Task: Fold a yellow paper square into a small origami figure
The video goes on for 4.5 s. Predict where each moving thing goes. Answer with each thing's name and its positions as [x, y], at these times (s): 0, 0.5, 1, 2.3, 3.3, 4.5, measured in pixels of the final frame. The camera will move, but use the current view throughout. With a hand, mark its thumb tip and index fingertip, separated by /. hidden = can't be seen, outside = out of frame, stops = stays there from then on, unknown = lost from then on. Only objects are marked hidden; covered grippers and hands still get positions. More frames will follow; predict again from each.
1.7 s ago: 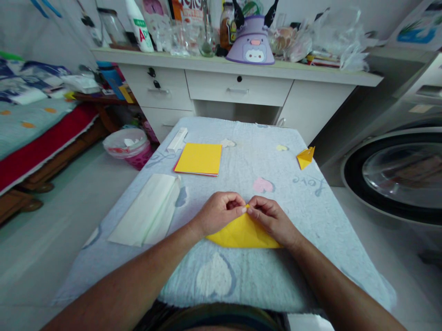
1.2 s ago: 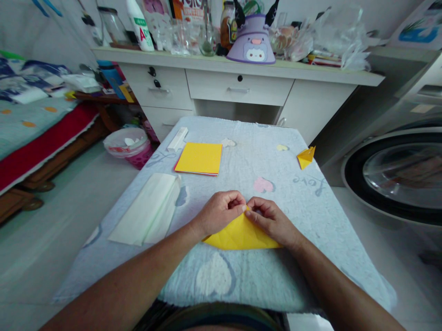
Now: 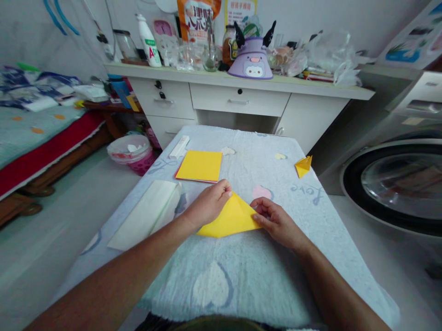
yellow origami paper: [231, 218] [243, 211] [236, 209] [238, 205] [238, 208] [237, 208]
left hand: [229, 193]/[229, 197] [243, 193]/[243, 193] [238, 190]/[240, 194] [221, 219]/[223, 195] [218, 214]/[222, 204] [221, 240]/[219, 222]
right hand: [252, 216]/[251, 211] [260, 213]/[251, 208] [240, 227]/[236, 209] [248, 218]/[241, 206] [248, 214]/[241, 205] [244, 215]/[238, 209]

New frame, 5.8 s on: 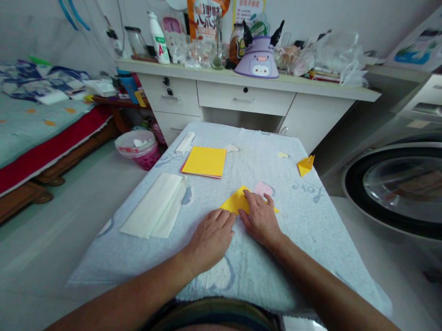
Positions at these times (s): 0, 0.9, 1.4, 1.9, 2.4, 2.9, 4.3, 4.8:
left hand: [233, 232]/[237, 219] [230, 232]/[235, 219] [229, 233]/[235, 220] [230, 232]/[236, 219] [211, 229]/[214, 214] [220, 213]/[221, 210] [230, 200]/[226, 186] [229, 203]/[231, 187]
right hand: [241, 210]/[243, 192] [269, 211]/[276, 187] [287, 206]/[295, 186] [240, 212]/[251, 185] [287, 213]/[290, 196] [268, 206]/[267, 208] [253, 205]/[244, 200] [249, 206]/[241, 197]

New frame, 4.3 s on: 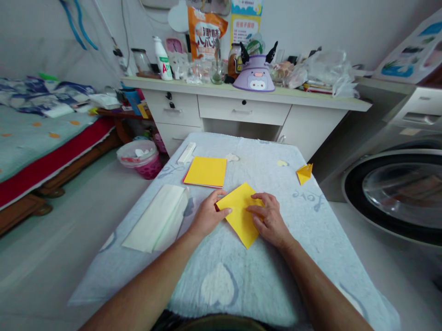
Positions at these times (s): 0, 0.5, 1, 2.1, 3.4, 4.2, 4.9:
left hand: [232, 211]/[227, 196] [231, 214]/[233, 197] [236, 216]/[238, 197] [229, 209]/[231, 198] [236, 214]/[238, 214] [232, 203]/[229, 208] [232, 203]/[229, 204]
right hand: [255, 215]/[245, 210] [250, 216]/[243, 207] [240, 215]/[237, 205] [258, 213]/[255, 198] [251, 214]/[247, 213] [254, 214]/[249, 199] [243, 220]/[241, 219]

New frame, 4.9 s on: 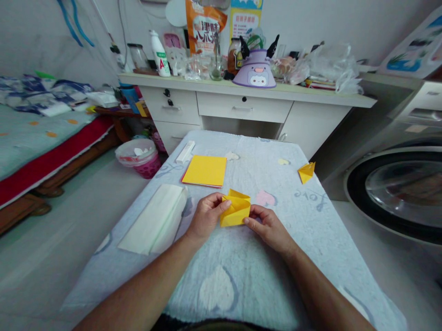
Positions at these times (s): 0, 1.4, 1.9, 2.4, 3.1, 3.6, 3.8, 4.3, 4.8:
yellow origami paper: [236, 209] [243, 205] [246, 200] [242, 201] [252, 216] [251, 221] [250, 223] [248, 212] [246, 206]
left hand: [231, 203]/[229, 204] [244, 215]/[237, 202] [247, 217]/[242, 204] [245, 213]/[245, 210] [248, 226]/[246, 231] [247, 220]/[244, 221] [242, 215]/[239, 220] [250, 223]/[251, 211] [241, 217]/[230, 190]
right hand: [244, 220]/[241, 219] [250, 210]/[249, 209] [251, 207]/[253, 205] [254, 205]/[255, 211] [250, 216]/[249, 216] [258, 207]/[260, 212] [253, 210]/[254, 209] [253, 211]/[253, 210] [249, 214]/[247, 211]

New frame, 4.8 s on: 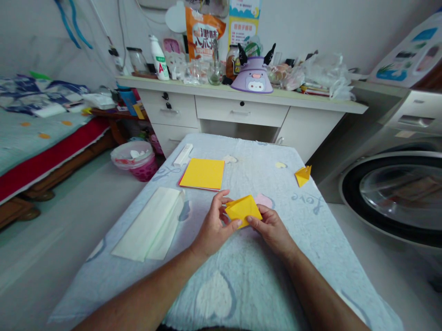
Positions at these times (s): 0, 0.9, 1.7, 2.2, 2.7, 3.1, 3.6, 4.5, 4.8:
yellow origami paper: [244, 210] [244, 208] [242, 209] [237, 204] stops
left hand: [240, 220]/[228, 193] [237, 220]/[227, 198] [238, 221]/[230, 202] [238, 218]/[229, 196] [235, 220]/[230, 198] [235, 220]/[231, 205] [232, 217]/[229, 205] [228, 216]/[231, 209] [227, 218]/[232, 206]
right hand: [248, 218]/[245, 215] [248, 216]/[250, 216] [248, 218]/[247, 214] [249, 220]/[252, 199] [251, 219]/[249, 201] [251, 218]/[248, 209] [254, 216]/[253, 203] [251, 218]/[249, 210] [253, 219]/[250, 210]

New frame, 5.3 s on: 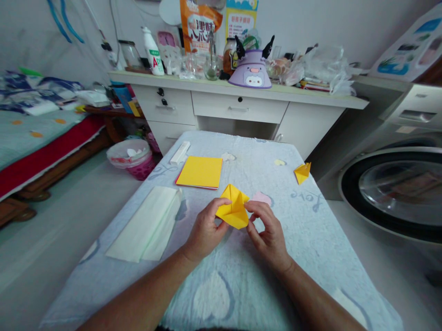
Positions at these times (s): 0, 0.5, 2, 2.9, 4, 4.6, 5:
left hand: [225, 219]/[230, 203] [228, 218]/[233, 198] [227, 218]/[232, 197] [231, 220]/[219, 186] [241, 220]/[246, 215] [244, 222]/[246, 220] [244, 228]/[247, 223]
right hand: [250, 221]/[244, 208] [250, 221]/[245, 203] [247, 220]/[239, 207] [248, 222]/[240, 217] [245, 219]/[246, 218] [249, 220]/[247, 219] [253, 213]/[249, 214]

